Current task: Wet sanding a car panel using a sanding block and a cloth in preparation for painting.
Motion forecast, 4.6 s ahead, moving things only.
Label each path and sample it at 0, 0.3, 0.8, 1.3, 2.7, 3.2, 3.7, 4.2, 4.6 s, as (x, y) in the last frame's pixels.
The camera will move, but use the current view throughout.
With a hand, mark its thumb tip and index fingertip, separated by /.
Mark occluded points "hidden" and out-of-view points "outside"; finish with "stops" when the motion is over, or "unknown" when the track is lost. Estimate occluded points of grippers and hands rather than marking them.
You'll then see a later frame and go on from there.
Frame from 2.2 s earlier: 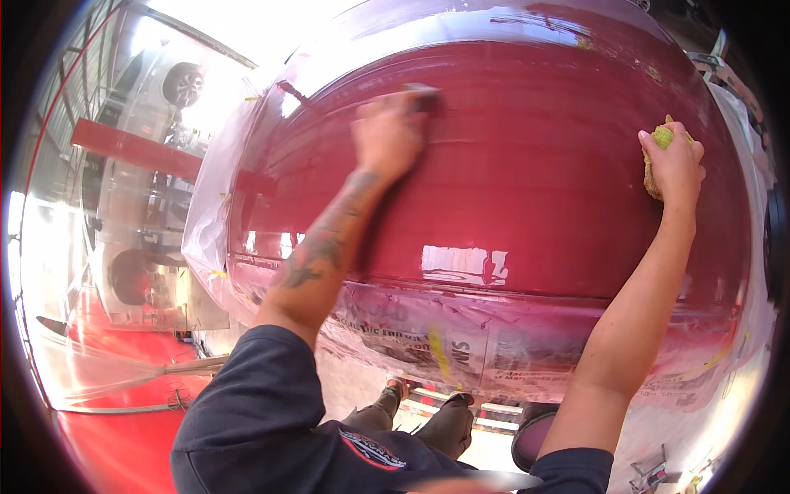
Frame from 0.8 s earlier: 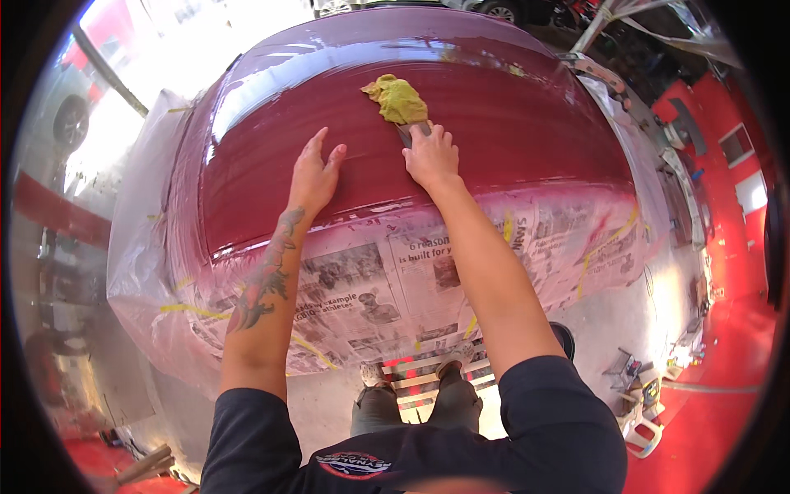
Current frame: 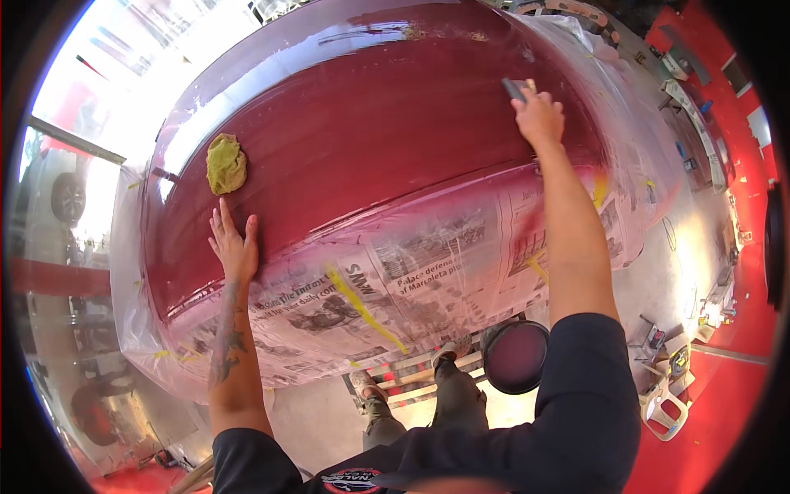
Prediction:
gray sanding block: (517, 93) (390, 134) (509, 106) (403, 66) (495, 31) (255, 83) (506, 28) (294, 87) (553, 78)
right hand: (515, 101)/(523, 88) (391, 159)/(392, 136) (510, 120)/(517, 104) (394, 81)/(404, 69) (497, 28)/(506, 24) (256, 92)/(257, 84) (505, 31)/(510, 26) (312, 91)/(312, 80) (544, 83)/(551, 72)

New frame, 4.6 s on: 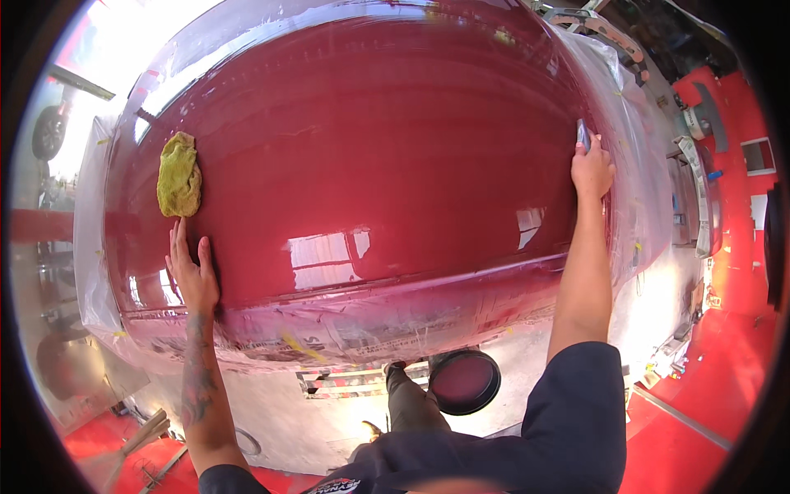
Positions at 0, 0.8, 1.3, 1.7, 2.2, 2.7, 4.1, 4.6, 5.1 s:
gray sanding block: (584, 136) (512, 171) (563, 190) (551, 214) (516, 219) (548, 212) (262, 250) (133, 284) (125, 286)
left hand: (201, 238)/(181, 218) (192, 235)/(177, 215) (187, 234)/(174, 215) (188, 233)/(175, 214) (191, 229)/(174, 211) (197, 226)/(178, 206) (186, 279)/(154, 259) (220, 422)/(207, 412) (229, 438)/(220, 431)
right hand: (572, 139)/(584, 127) (526, 195)/(531, 171) (572, 215)/(567, 195) (573, 227)/(564, 215) (536, 233)/(523, 222) (560, 233)/(549, 218) (285, 262)/(265, 255) (143, 288)/(136, 285) (131, 293)/(125, 285)

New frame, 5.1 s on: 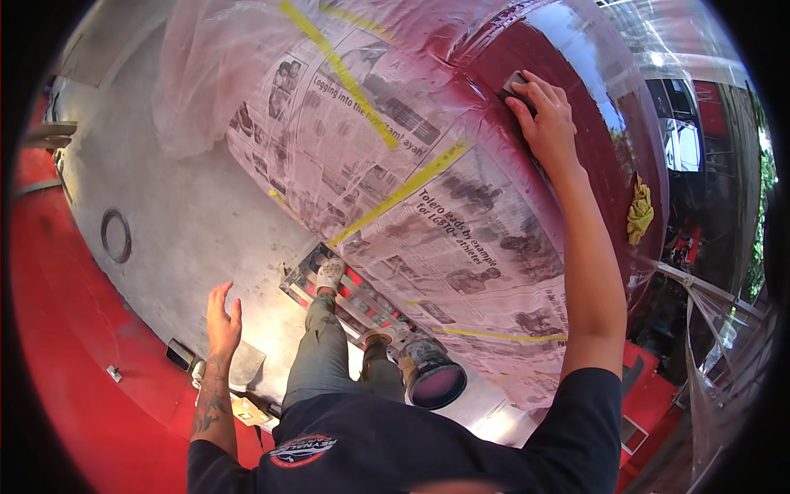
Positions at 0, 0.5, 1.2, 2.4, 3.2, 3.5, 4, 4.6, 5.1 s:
gray sanding block: (516, 86) (491, 63) (496, 56) (488, 72) (565, 186) (598, 281) (612, 340) (614, 343) (605, 342)
left hand: (237, 299)/(231, 279) (249, 302)/(240, 281) (238, 325)/(230, 311) (214, 278)/(207, 265) (576, 233)/(595, 200) (613, 286)/(628, 257) (604, 271)/(619, 245) (600, 264)/(614, 238) (599, 264)/(613, 238)
right hand: (508, 98)/(515, 85) (491, 82)/(495, 67) (493, 67)/(494, 52) (491, 95)/(495, 73) (560, 201)/(572, 186) (591, 289)/(602, 280) (604, 341)/(612, 338) (607, 340)/(611, 342) (600, 348)/(604, 348)

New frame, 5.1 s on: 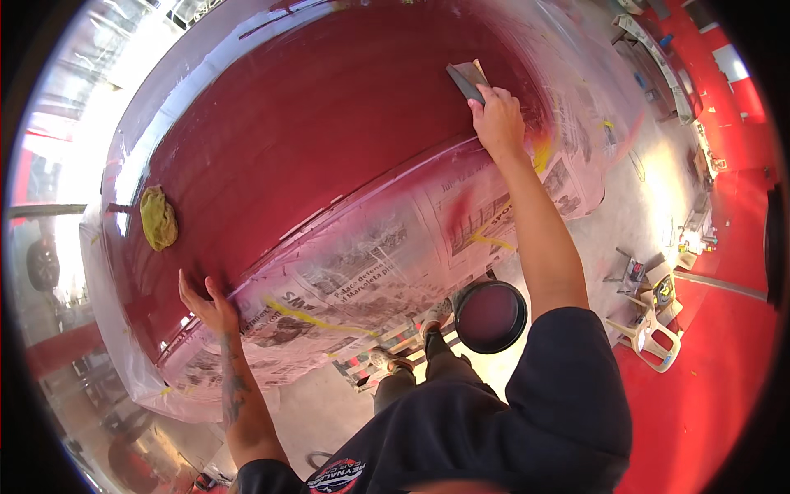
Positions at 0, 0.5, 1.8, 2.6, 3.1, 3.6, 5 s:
gray sanding block: (468, 80) (511, 74) (516, 66) (491, 54) (479, 42) (477, 27) (464, 19)
right hand: (478, 94)/(486, 80) (507, 91)/(518, 79) (504, 81)/(513, 67) (479, 71)/(485, 55) (469, 59)/(476, 45) (466, 41)/(469, 28) (472, 34)/(476, 21)

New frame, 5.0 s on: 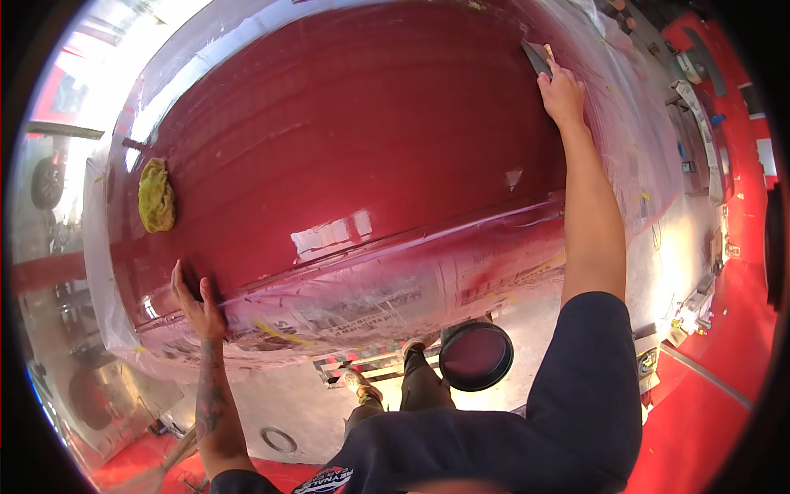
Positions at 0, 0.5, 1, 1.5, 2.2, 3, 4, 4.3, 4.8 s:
gray sanding block: (538, 58) (536, 50) (236, 108) (529, 34) (324, 4) (228, 51) (230, 95) (380, 26) (405, 30)
right hand: (542, 78)/(549, 63) (535, 65)/(545, 56) (246, 124)/(246, 102) (515, 37)/(525, 29) (345, 5)/outside (239, 49)/(245, 40) (238, 108)/(242, 93) (388, 41)/(390, 23) (402, 48)/(414, 31)

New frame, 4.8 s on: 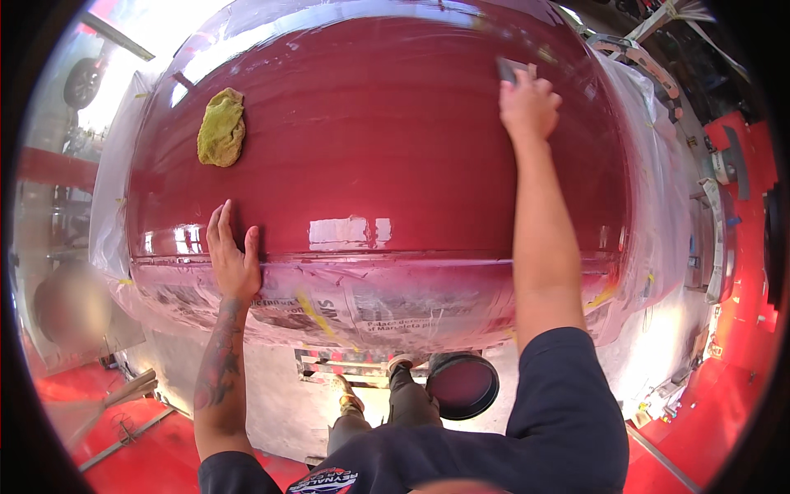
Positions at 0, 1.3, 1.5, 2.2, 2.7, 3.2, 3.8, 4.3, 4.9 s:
gray sanding block: (513, 70) (310, 151) (497, 149) (271, 110) (397, 175) (199, 186) (255, 68) (426, 30) (185, 89)
yellow-green cloth: (222, 128) (222, 128) (222, 128) (142, 204) (141, 205) (140, 209) (141, 206) (142, 210) (147, 203)
left hand: (252, 226)/(227, 201) (259, 219)/(232, 195) (262, 218)/(234, 192) (170, 211)/(159, 192) (165, 217)/(155, 199) (165, 222)/(152, 204) (173, 226)/(156, 205) (162, 233)/(148, 213) (170, 233)/(155, 211)
right hand: (507, 86)/(520, 75) (323, 174)/(324, 149) (486, 168)/(501, 144) (263, 134)/(273, 112) (383, 192)/(385, 162) (217, 203)/(205, 187) (255, 83)/(264, 68) (417, 43)/(434, 30) (186, 89)/(199, 80)

